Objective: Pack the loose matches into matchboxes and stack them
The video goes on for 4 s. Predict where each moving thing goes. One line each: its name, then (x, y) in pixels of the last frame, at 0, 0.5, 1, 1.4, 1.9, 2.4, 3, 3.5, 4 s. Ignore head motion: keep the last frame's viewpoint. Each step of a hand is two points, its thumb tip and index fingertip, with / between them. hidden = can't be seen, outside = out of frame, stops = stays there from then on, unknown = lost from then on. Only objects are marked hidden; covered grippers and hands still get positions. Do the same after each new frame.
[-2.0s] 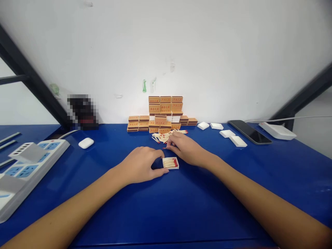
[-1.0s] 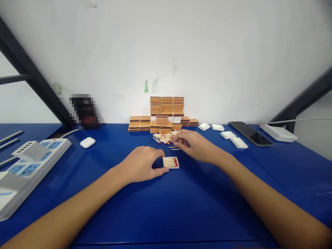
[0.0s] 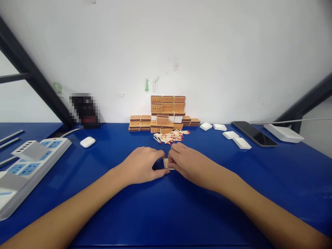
small bunch of red-tipped matches: hidden hidden hidden (157, 136) (165, 142) (168, 160) (170, 162) stops
right hand: (170, 163)/(174, 168) (176, 161)/(175, 165) (176, 147)/(180, 151) (155, 140)/(160, 136) (162, 142)/(166, 142) (170, 158)/(171, 163) (177, 160)/(176, 164) (180, 163)/(180, 164) (179, 159)/(181, 163)

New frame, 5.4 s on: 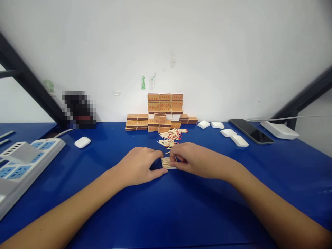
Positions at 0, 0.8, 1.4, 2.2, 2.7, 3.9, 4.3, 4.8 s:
red-tipped match: (168, 154) (168, 154) (168, 154) (171, 154) (171, 155) (168, 161) hidden hidden
right hand: (175, 161)/(177, 165) (175, 160)/(176, 165) (176, 149)/(175, 151) (173, 152)/(176, 155) (175, 153)/(177, 156) (172, 159)/(173, 162) (171, 157)/(174, 161) (185, 145)/(188, 149)

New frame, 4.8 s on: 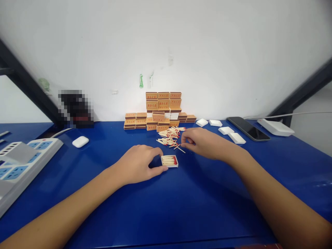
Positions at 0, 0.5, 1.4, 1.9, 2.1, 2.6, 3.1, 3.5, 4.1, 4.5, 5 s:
red-tipped match: (181, 149) (181, 149) (181, 149) (178, 151) (177, 152) (178, 153) (165, 158) hidden hidden hidden hidden
pinch of red-tipped matches: hidden hidden hidden hidden hidden hidden hidden hidden (172, 146) (170, 146) (167, 156)
right hand: (183, 143)/(186, 147) (184, 149)/(179, 150) (184, 143)/(186, 146) (179, 151)/(183, 153) (180, 151)/(183, 155) (182, 155)/(184, 158) (168, 158)/(171, 159) (171, 156)/(172, 159) (173, 147)/(172, 148) (173, 144)/(175, 148) (171, 150)/(177, 156)

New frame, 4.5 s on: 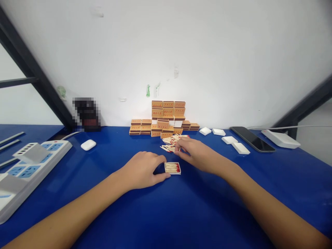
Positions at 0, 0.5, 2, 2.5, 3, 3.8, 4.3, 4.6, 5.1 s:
white matchbox tray filled with matches: (173, 168) (172, 167) (169, 165) (169, 164) (173, 164) (176, 153) (178, 150) stops
orange matchbox sleeve: (195, 125) (195, 125) (195, 125) (192, 122) (171, 149) (163, 143) (165, 147) (165, 147) (168, 147)
pinch of red-tipped matches: (174, 153) (171, 163) hidden hidden hidden hidden hidden hidden hidden
left hand: (168, 175)/(164, 167) (168, 174)/(162, 167) (167, 170)/(163, 163) (166, 170)/(163, 162) (166, 154)/(166, 144) (159, 149)/(161, 140) (161, 152)/(164, 142) stops
right hand: (177, 151)/(179, 155) (175, 157)/(180, 163) (189, 117)/(193, 123) (185, 120)/(193, 123) (175, 147)/(178, 156) (181, 159)/(179, 153) (183, 155)/(179, 148) (183, 154)/(180, 146) (181, 153)/(179, 146)

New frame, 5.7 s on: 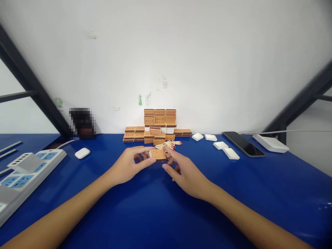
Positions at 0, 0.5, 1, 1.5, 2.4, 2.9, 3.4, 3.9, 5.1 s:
orange matchbox sleeve: (158, 154) (129, 131) (132, 130) (131, 129) stops
white matchbox tray: (198, 137) (198, 137) (198, 137) (196, 137) (184, 147) (159, 170) (157, 170) (156, 170) (154, 170)
off-white matchbox tray: (231, 154) (231, 154) (231, 154) (231, 154) (231, 154) (231, 154) (176, 164) (170, 171) (170, 171)
bunch of red-tipped matches: hidden hidden hidden hidden hidden hidden hidden (166, 151) (173, 154)
left hand: (156, 160)/(158, 150) (128, 134)/(128, 131) (137, 133)/(136, 130) (138, 135)/(138, 137) (150, 161)/(150, 155) (157, 178)/(155, 168) (155, 177)/(153, 168) stops
right hand: (164, 166)/(160, 147) (169, 162)/(162, 153) (175, 156)/(171, 157) (198, 137)/(197, 139) (185, 152)/(183, 143) (218, 147)/(231, 150) (179, 170)/(176, 165) (164, 160)/(166, 155) (173, 158)/(180, 157)

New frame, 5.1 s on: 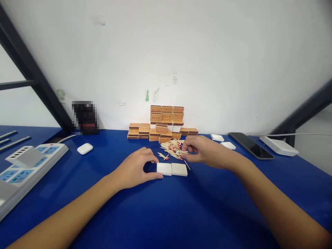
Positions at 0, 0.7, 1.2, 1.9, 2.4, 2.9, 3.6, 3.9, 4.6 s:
off-white matchbox tray: (179, 169) (179, 169) (176, 173) (176, 172) (176, 174) (176, 174) stops
bunch of red-tipped matches: (182, 153) (176, 167) (176, 171) (176, 170) (175, 173) (176, 174) (177, 177) stops
left hand: (164, 176)/(160, 166) (164, 177)/(161, 166) (182, 182)/(174, 170) (178, 179)/(174, 170) (173, 180)/(171, 171) (173, 181)/(171, 172) (175, 186)/(173, 174) stops
right hand: (182, 156)/(189, 155) (178, 169)/(181, 169) (177, 172)/(179, 172) (181, 174)/(181, 173) (183, 172)/(182, 177) (186, 177)/(189, 180) (177, 157)/(180, 156) (175, 156)/(176, 157) (177, 160)/(181, 163)

